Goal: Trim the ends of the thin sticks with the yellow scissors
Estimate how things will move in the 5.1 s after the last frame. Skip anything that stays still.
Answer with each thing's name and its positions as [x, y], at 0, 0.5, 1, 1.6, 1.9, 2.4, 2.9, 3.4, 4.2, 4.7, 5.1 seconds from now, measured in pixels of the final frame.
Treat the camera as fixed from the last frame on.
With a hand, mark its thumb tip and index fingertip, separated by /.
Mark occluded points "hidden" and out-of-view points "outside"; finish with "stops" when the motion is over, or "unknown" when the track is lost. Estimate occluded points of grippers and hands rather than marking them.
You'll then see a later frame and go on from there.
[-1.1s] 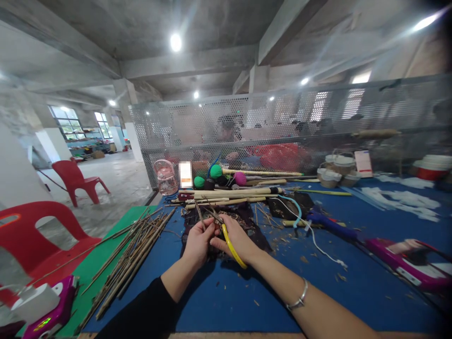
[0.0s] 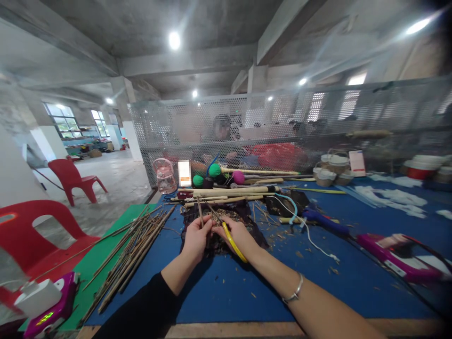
right hand: [216, 229]/[218, 225] [224, 225]/[234, 232] unknown

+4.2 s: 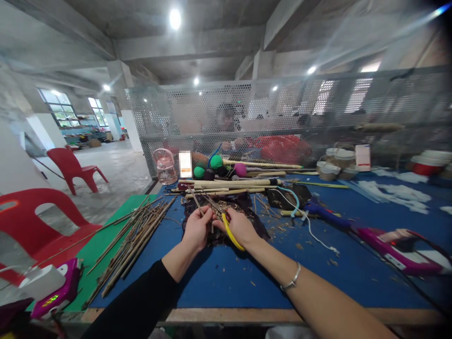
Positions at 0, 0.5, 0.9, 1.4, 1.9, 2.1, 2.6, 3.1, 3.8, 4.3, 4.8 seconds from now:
yellow-handled scissors: [224, 218] [223, 217] [222, 217] [222, 217] [222, 216] [224, 217] [224, 218] [222, 217] [230, 210] [254, 197] [239, 204]
thin brown twigs: [201, 212] [202, 211] [202, 211] [202, 210] [202, 210] [203, 210] [203, 211] [200, 210] [201, 209] [205, 217] [222, 238]
left hand: [214, 209]/[211, 208] [215, 209]/[212, 208] [215, 211]/[210, 205] [215, 211]/[211, 206] [216, 212]/[211, 207] [216, 212]/[211, 210] [217, 212]/[212, 210] [215, 210]/[209, 209] [218, 211]/[213, 211] [226, 220]/[225, 213] [226, 218]/[227, 218]
right hand: [214, 224]/[224, 219] [213, 221]/[222, 219] [213, 226]/[222, 214] [213, 226]/[221, 213] [212, 225]/[222, 212] [215, 224]/[224, 217] [213, 223]/[223, 216] [212, 221]/[222, 218] [217, 218]/[222, 218] [235, 203]/[239, 203] [223, 213]/[227, 212]

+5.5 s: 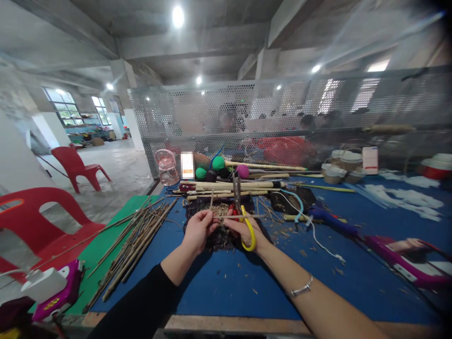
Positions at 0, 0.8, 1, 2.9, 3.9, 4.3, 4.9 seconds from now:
yellow-handled scissors: [240, 208] [249, 204] [239, 208] [231, 216] [230, 218] [232, 216] [232, 214]
thin brown twigs: [221, 218] [226, 228] hidden [223, 234] [225, 238] stops
left hand: [216, 212]/[214, 214] [225, 220]/[232, 235] [232, 230]/[235, 239] [225, 219]/[225, 222] [228, 221]/[227, 224] [227, 220]/[228, 221] [229, 224]/[231, 223]
right hand: [225, 218]/[229, 217] [233, 209]/[236, 215] [225, 219]/[230, 224] [220, 229]/[226, 221] [220, 223]/[226, 230] [224, 221]/[229, 228] [223, 221]/[233, 224]

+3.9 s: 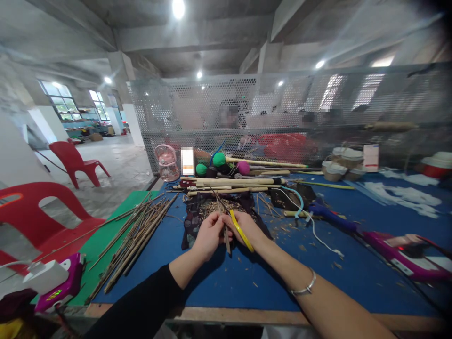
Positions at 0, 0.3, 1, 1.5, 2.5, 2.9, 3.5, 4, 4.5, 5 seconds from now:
yellow-handled scissors: [231, 214] [233, 212] [233, 210] [241, 206] [231, 214] stops
thin brown twigs: [226, 233] [224, 231] [226, 232] [224, 226] [225, 228] [222, 223] [213, 208] [220, 221] [221, 229] [220, 231]
left hand: [228, 216]/[227, 219] [228, 215]/[229, 216] [230, 219]/[231, 218] [228, 216]/[227, 212] [232, 220]/[230, 211] [226, 216]/[225, 211] [212, 205]/[218, 215] [223, 211]/[225, 210] [225, 214]/[227, 214] [224, 215]/[224, 218]
right hand: [221, 218]/[227, 225] [225, 216]/[229, 223] [223, 216]/[233, 220] [231, 210]/[234, 213] [221, 222]/[227, 217] [221, 218]/[226, 223] [222, 219]/[228, 216] [220, 222]/[228, 212] [218, 221]/[226, 215] [220, 221]/[230, 221]

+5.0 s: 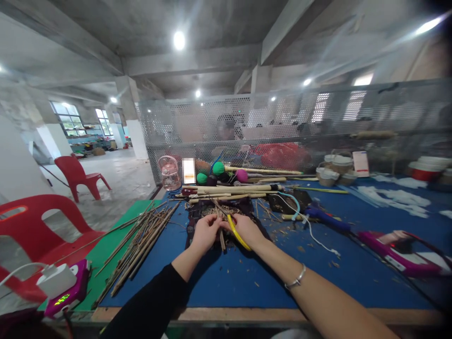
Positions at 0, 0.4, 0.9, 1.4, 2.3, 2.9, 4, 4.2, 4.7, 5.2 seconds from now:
yellow-handled scissors: [229, 218] [222, 209] [224, 215] stops
thin brown twigs: [221, 234] [214, 223] [215, 221] [214, 220] [213, 218] [214, 226] [211, 218] [210, 214] [212, 223] [211, 220]
left hand: [224, 218]/[224, 222] [216, 212]/[217, 213] [217, 215]/[219, 213] [219, 216]/[219, 215] [216, 214]/[220, 213] [216, 213]/[218, 223] [214, 212]/[218, 217] [214, 211]/[217, 214] [218, 213]/[214, 208] [216, 214]/[216, 220]
right hand: [221, 225]/[230, 226] [216, 219]/[225, 217] [216, 224]/[226, 214] [214, 226]/[225, 215] [217, 221]/[226, 219] [215, 226]/[224, 213] [215, 222]/[224, 221] [217, 222]/[223, 222] [215, 225]/[223, 216] [214, 228]/[223, 217]

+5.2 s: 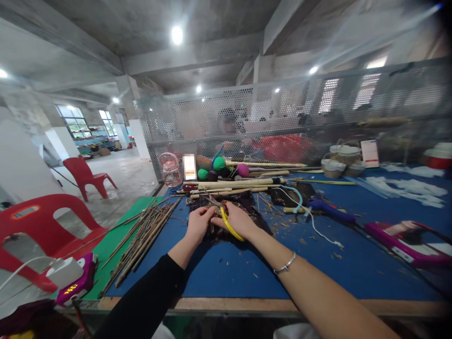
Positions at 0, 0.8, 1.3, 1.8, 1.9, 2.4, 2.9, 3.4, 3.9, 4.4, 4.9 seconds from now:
thin brown twigs: [211, 214] [212, 212] [209, 205] [212, 210] [213, 210] [211, 209] [207, 206] [211, 207] [210, 207] [209, 206] [207, 204]
left hand: [215, 208]/[216, 213] [216, 210]/[220, 209] [214, 206]/[216, 205] [217, 209]/[219, 207] [217, 209]/[220, 208] [214, 208]/[218, 209] [210, 202]/[213, 202] [216, 208]/[216, 204] [217, 207]/[218, 205] [216, 206]/[218, 206] [214, 205]/[215, 204]

